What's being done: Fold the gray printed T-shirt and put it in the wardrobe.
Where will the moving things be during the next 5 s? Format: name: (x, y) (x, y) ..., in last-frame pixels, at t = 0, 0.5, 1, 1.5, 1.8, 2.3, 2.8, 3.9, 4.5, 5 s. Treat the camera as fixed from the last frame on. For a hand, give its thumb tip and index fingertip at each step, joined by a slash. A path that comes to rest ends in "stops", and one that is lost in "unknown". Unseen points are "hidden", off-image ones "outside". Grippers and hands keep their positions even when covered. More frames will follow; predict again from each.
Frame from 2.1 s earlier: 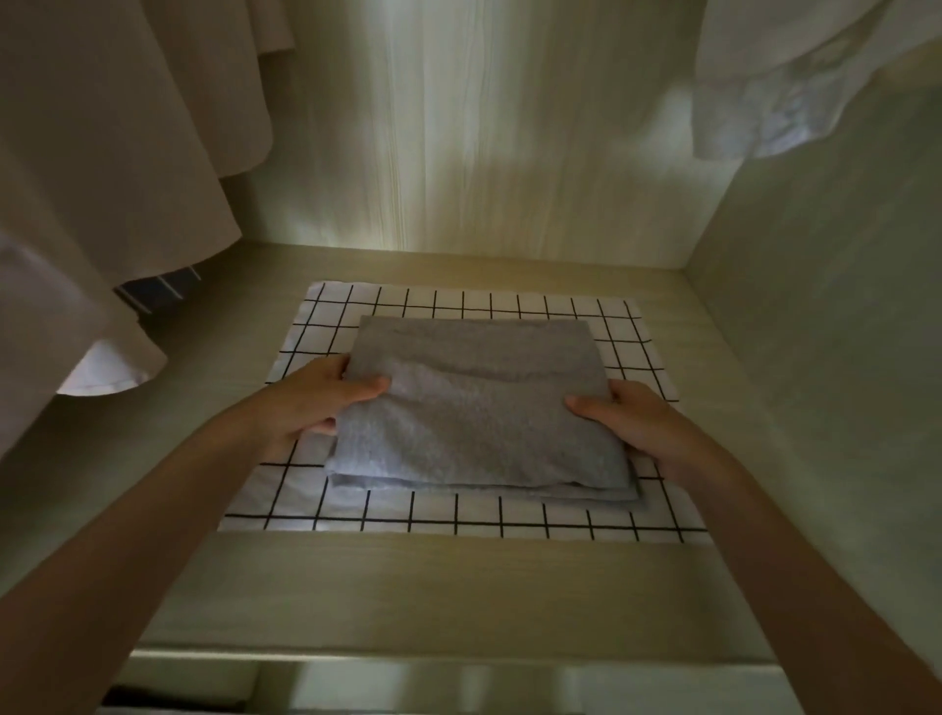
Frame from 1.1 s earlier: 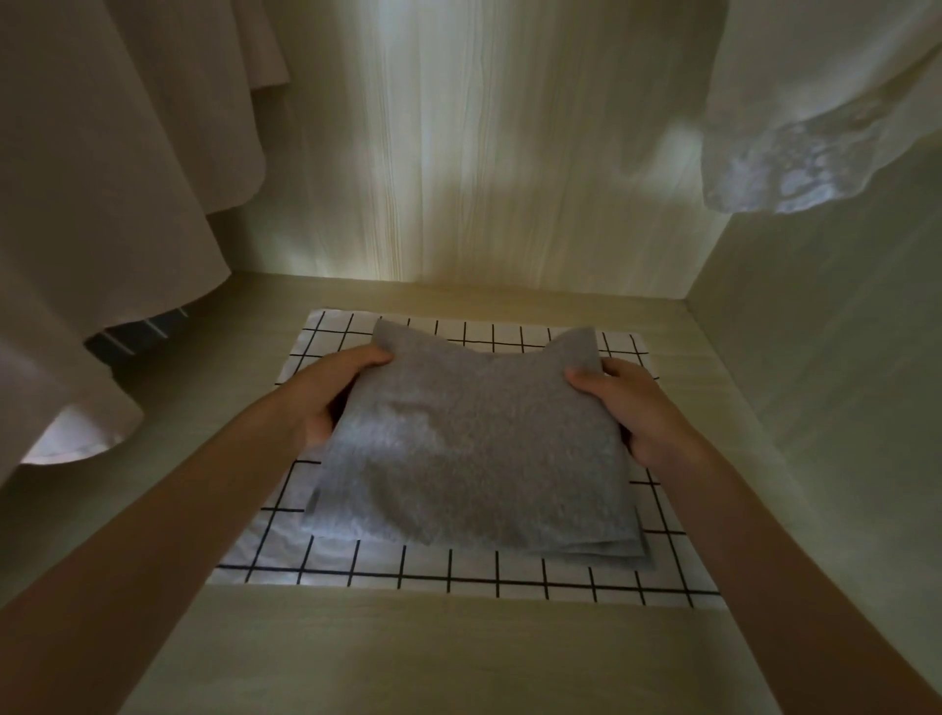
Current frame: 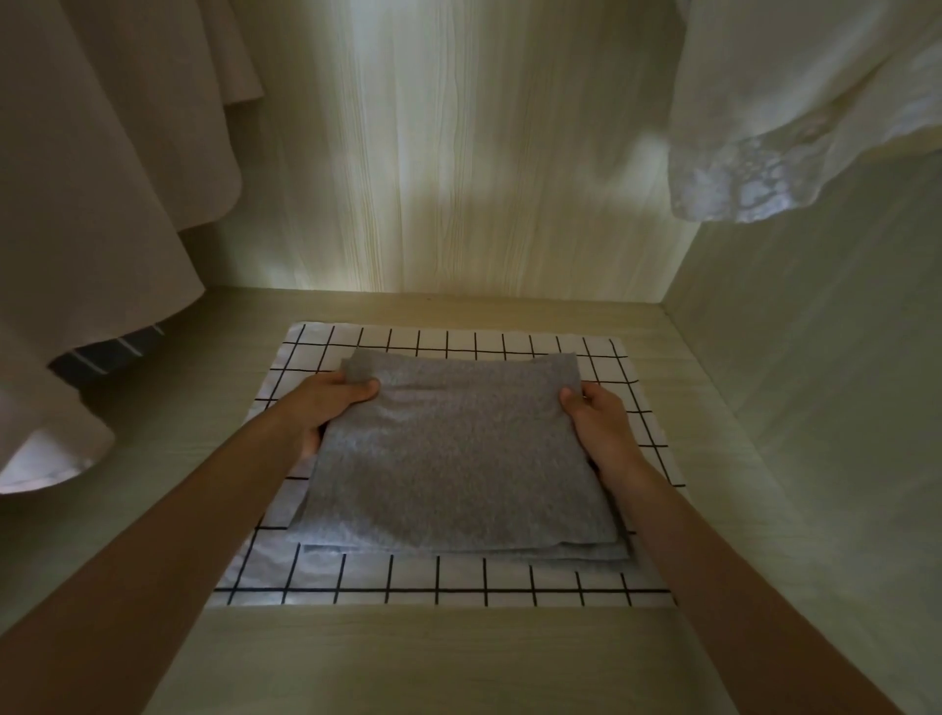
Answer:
left hand: (386, 385)/(377, 389) (376, 372)/(373, 370) (366, 362)/(367, 339) (467, 421)/(475, 379) (430, 380)/(422, 347) (472, 409)/(469, 367) (381, 447)/(380, 409) (439, 400)/(429, 356) (402, 393)/(385, 355) (185, 649)/(179, 592)
right hand: (564, 386)/(556, 387) (564, 384)/(554, 378) (566, 383)/(556, 387) (462, 397)/(464, 366) (505, 388)/(528, 356) (462, 406)/(475, 371) (564, 497)/(581, 430) (476, 402)/(504, 365) (539, 400)/(571, 371) (472, 463)/(472, 452)

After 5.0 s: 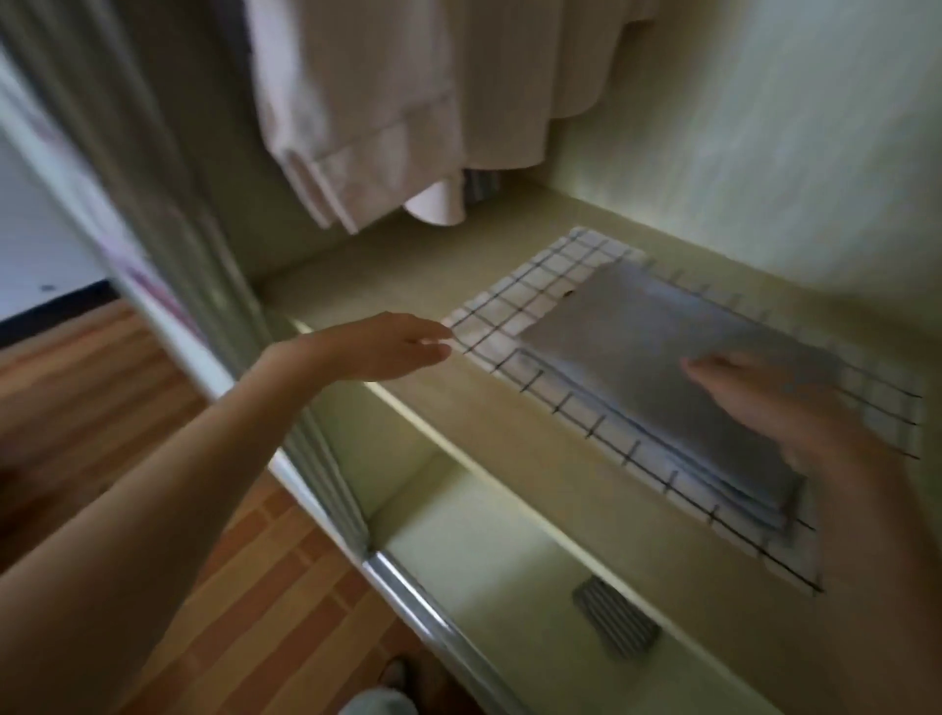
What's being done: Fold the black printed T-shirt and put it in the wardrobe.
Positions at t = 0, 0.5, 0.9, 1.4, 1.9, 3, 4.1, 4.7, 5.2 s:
left hand: (446, 347)/(450, 328) outside outside outside outside outside outside outside outside
right hand: (680, 356)/(680, 362) (28, 395)/(136, 389) outside outside outside outside outside outside outside

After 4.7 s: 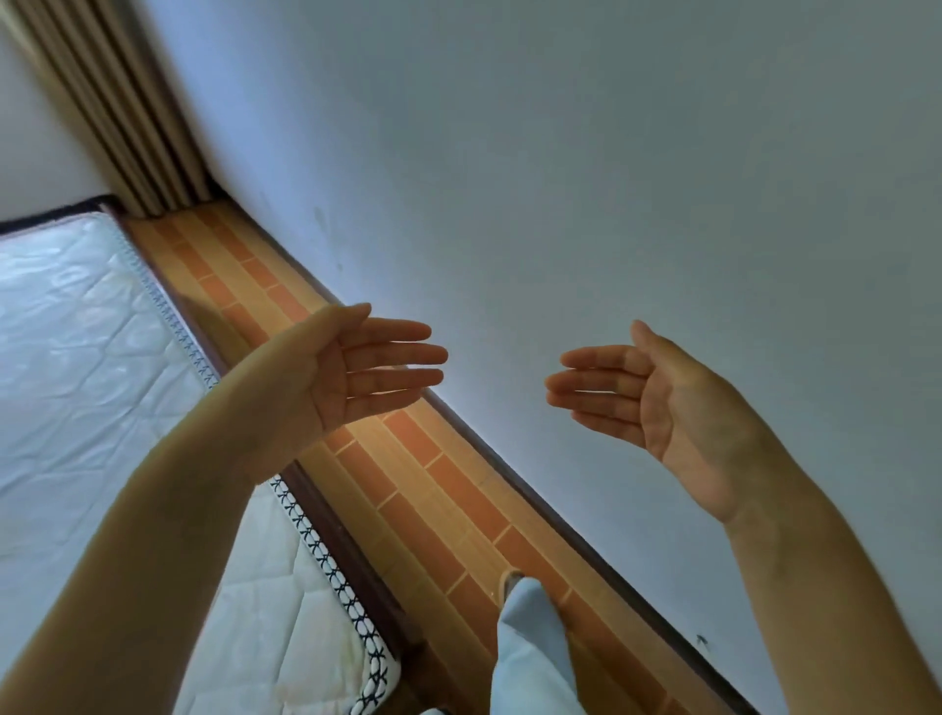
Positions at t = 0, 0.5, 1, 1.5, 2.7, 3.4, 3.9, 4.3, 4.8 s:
left hand: (373, 318)/(434, 345) (354, 200)/(401, 213) (258, 149)/(296, 164) (120, 70)/(165, 80) (12, 7)/(47, 21) outside outside outside outside
right hand: (635, 331)/(565, 364) (516, 169)/(482, 204) (383, 114)/(361, 149) (255, 42)/(236, 74) outside/(102, 8) outside outside outside outside

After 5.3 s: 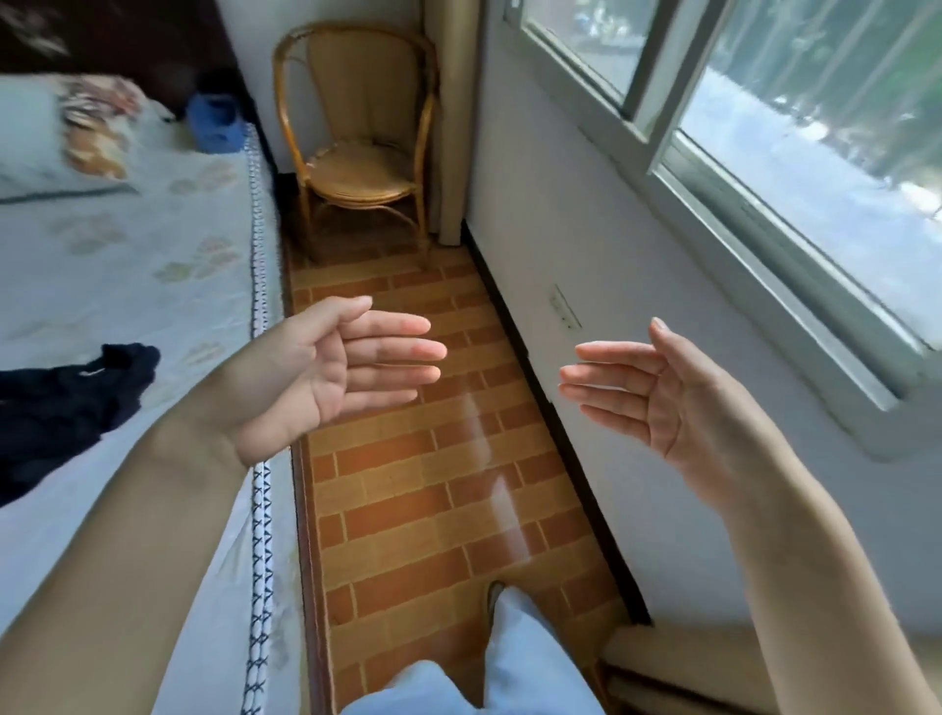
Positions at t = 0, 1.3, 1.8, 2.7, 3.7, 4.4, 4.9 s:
black T-shirt with cartoon rabbit print: (44, 427) (44, 427) (44, 427) (44, 427) outside outside outside
left hand: (373, 308)/(430, 336) outside/(68, 198) outside outside outside outside outside
right hand: (649, 328)/(575, 356) (219, 103)/(199, 152) (51, 108)/(46, 152) outside/(5, 300) outside/(1, 329) outside outside

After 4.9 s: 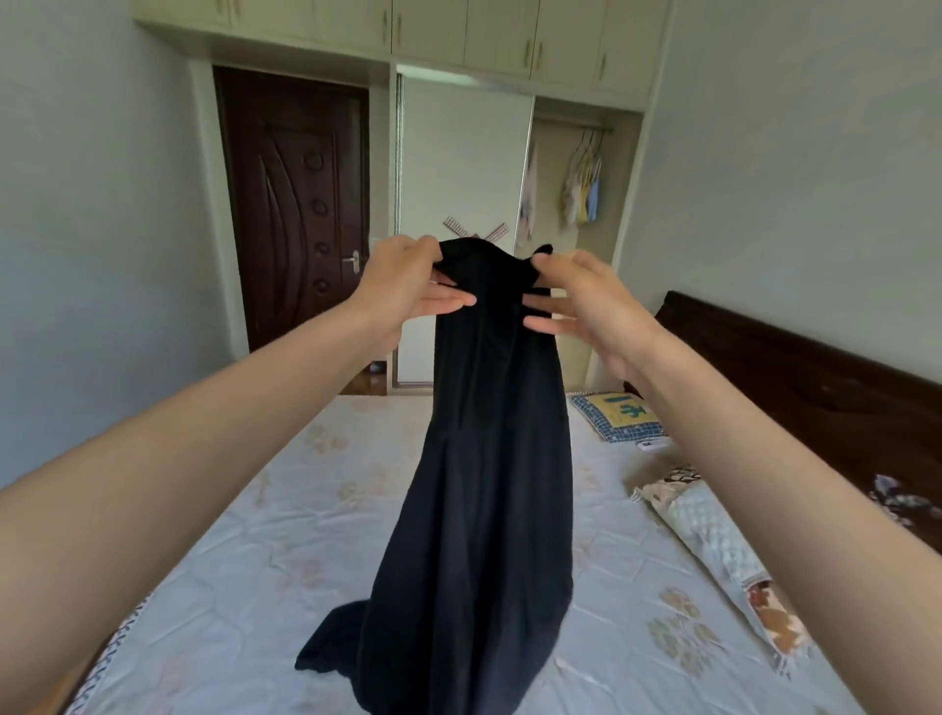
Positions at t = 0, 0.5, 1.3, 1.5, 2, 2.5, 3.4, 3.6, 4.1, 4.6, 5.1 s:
black T-shirt with cartoon rabbit print: (486, 494) (492, 518) (438, 483) (421, 497) (444, 514) (501, 476) (519, 515) (531, 524) (491, 507) (422, 521) (372, 554)
left hand: (434, 256)/(455, 261) (525, 306)/(520, 305) (402, 321)/(402, 334) (460, 326)/(462, 331) (449, 346)/(425, 339) (474, 438)/(442, 465) (474, 450)/(483, 462) (481, 476)/(473, 486) (499, 390)/(503, 397) (467, 418)/(478, 424) (421, 426)/(428, 428)
right hand: (529, 256)/(529, 269) (521, 311)/(512, 334) (528, 307)/(545, 313) (460, 371)/(492, 306) (439, 332)/(438, 340) (517, 288)/(504, 292) (542, 322)/(531, 336) (551, 330)/(538, 341) (653, 464)/(638, 459) (457, 443)/(469, 428) (413, 466)/(446, 472)

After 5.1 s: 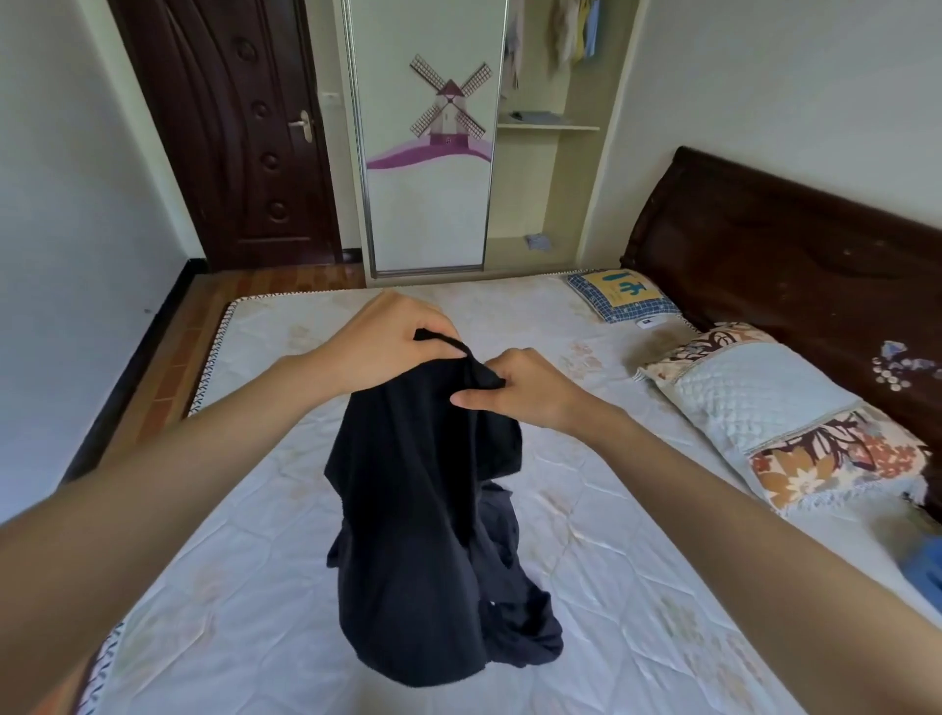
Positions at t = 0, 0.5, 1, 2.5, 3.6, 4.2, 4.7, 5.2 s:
black T-shirt with cartoon rabbit print: (415, 501) (480, 460) (690, 423) (741, 437) (638, 502) (625, 539) (649, 525) (640, 549)
left hand: (461, 349)/(469, 350) (510, 335)/(504, 353) (634, 377)/(583, 386) (641, 406)/(650, 388) (600, 587)/(614, 570) (599, 657)/(595, 642) (613, 626)/(609, 610) (616, 689)/(615, 687)
right hand: (453, 398)/(498, 404) (518, 385)/(520, 392) (686, 305)/(707, 319) (783, 388)/(798, 381) (734, 542)/(724, 539) (740, 619)/(742, 598) (783, 574)/(762, 564) (751, 630)/(749, 635)

